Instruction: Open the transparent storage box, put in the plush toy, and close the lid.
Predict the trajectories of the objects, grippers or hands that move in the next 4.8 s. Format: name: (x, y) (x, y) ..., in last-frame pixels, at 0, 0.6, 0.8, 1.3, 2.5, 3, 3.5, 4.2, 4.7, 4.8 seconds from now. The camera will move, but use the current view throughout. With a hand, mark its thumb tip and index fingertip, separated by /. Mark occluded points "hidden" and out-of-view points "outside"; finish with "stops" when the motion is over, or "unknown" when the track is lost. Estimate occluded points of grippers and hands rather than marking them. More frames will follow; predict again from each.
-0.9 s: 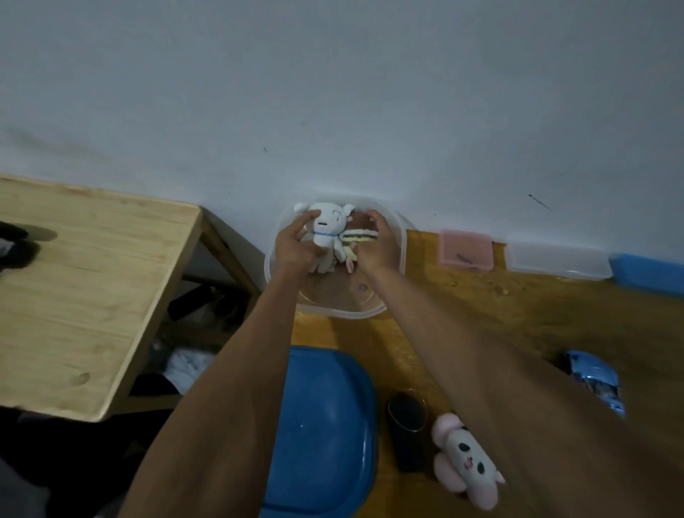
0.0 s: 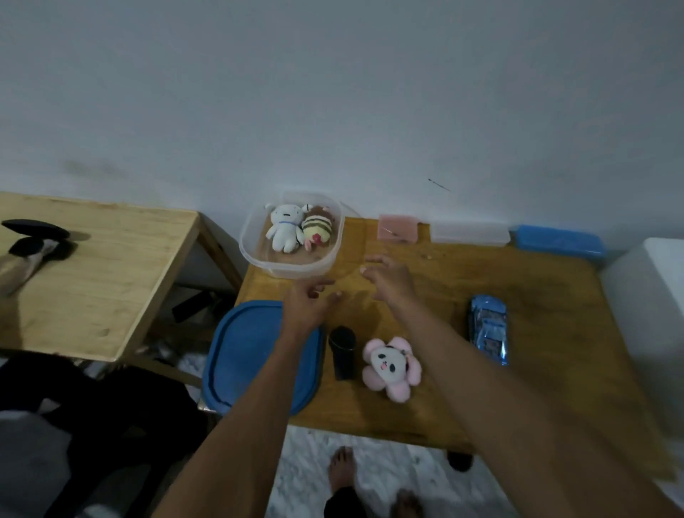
pink flower plush toy: (391, 366) (386, 367) (386, 366) (375, 307) (303, 242) (301, 247) (306, 246) (306, 246) hidden hidden
small black case: (343, 352) (348, 349) (352, 348) (335, 306) (280, 241) (272, 243) (277, 245) (277, 245) hidden hidden
blue plastic box lid: (260, 356) (260, 356) (260, 356) (260, 356) (260, 356) (260, 356) (260, 356) (276, 353) (284, 268) (284, 254)
left hand: (342, 293)/(334, 282) (358, 360)/(347, 327) (359, 362)/(351, 327) (347, 317)/(337, 286) (270, 249)/(284, 222) (279, 234)/(272, 210) (252, 305)/(242, 289) (259, 339)/(244, 322) (271, 268)/(245, 245) (274, 258)/(245, 232)
right hand: (360, 267)/(361, 258) (379, 365)/(391, 332) (380, 365)/(390, 334) (370, 305)/(390, 273) (298, 239)/(304, 218) (291, 226)/(301, 206) (305, 289)/(313, 281) (305, 345)/(331, 315) (308, 258)/(341, 229) (305, 247)/(340, 217)

